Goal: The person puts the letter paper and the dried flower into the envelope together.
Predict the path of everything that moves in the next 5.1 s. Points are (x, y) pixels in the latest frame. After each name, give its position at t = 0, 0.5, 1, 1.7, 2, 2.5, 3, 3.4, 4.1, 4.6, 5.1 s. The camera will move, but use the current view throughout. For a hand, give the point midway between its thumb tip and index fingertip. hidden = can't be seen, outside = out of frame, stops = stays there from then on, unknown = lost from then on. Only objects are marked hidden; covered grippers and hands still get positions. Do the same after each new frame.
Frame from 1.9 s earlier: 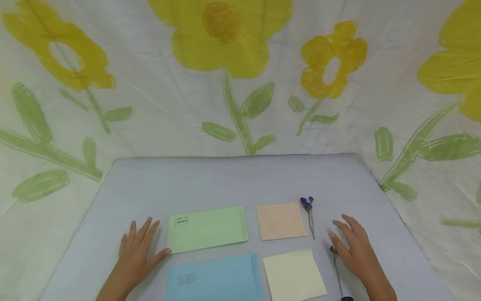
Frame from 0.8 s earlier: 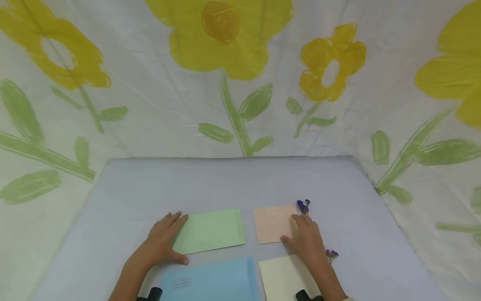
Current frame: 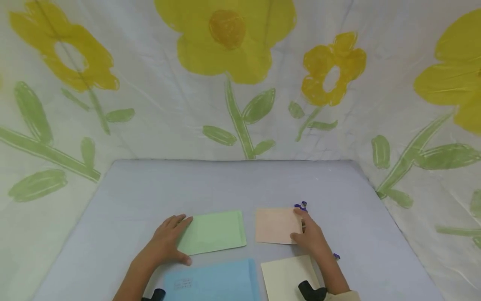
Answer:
pink letter paper: (278, 226) (266, 218) (261, 225) (260, 226) (259, 226) (257, 226) (253, 226) (251, 227) (250, 229) stops
right hand: (291, 222) (281, 215) (274, 221) (271, 220) (272, 219) (274, 219) (270, 219) (266, 219) (261, 222) (260, 223) (253, 224)

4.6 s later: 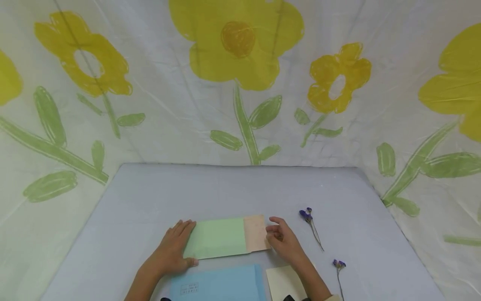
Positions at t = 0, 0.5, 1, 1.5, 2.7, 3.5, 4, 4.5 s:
right hand: (265, 228) (258, 229) (252, 229) (248, 230) (238, 227) (271, 216) (296, 215) (297, 212)

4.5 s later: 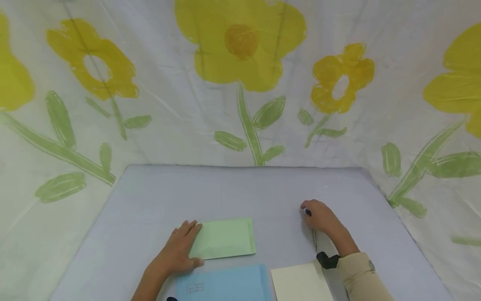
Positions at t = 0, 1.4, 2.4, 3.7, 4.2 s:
purple dried flower sprig: (312, 224) (286, 230) (266, 228) (254, 230) (256, 228)
right hand: (301, 213) (287, 220) (269, 219) (255, 220) (261, 221)

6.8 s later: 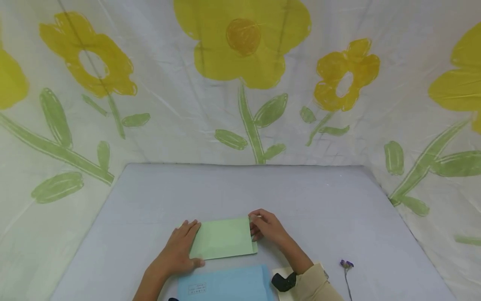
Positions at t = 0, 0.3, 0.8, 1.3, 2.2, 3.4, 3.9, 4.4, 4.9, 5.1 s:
cream letter paper: (284, 293) (284, 293) (284, 293) (284, 293) (284, 293) (304, 275) (295, 280) (294, 287) (294, 291) (294, 291)
left hand: (199, 242) (199, 242) (199, 242) (200, 242) (202, 245) (226, 294) stops
right hand: (246, 217) (244, 217) (246, 213) (246, 214) (302, 258) (321, 268) (310, 272) (306, 276) stops

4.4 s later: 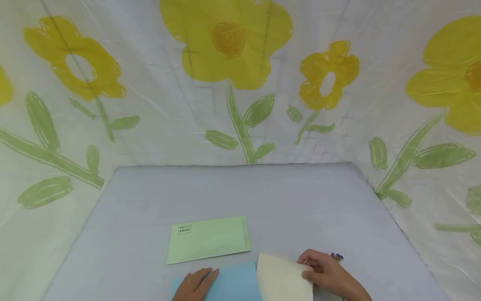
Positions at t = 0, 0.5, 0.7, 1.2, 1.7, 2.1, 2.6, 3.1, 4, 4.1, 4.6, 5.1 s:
cream letter paper: (285, 280) (284, 284) (284, 284) (282, 284) (285, 282) (285, 284) (286, 284) (280, 281) (276, 281) (275, 281) (271, 282) (268, 282)
right hand: (297, 270) (295, 273) (296, 272) (291, 268) (293, 263) (292, 264) (291, 263) (282, 260) (282, 259) (281, 260) (274, 263) (270, 264)

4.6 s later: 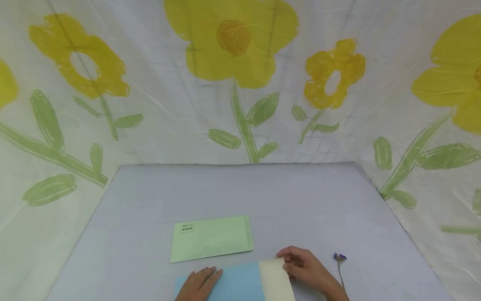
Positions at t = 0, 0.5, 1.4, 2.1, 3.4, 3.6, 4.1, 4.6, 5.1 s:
cream letter paper: (274, 282) (271, 282) (267, 283) stops
purple dried flower with thin stem: (340, 275) (340, 275) (340, 275) (340, 275) (340, 277) (341, 275) (316, 270) (303, 267) (294, 263)
right hand: (277, 262) (273, 263) (266, 265) (262, 267) (331, 251) (329, 252) (314, 253) (306, 253) (298, 259)

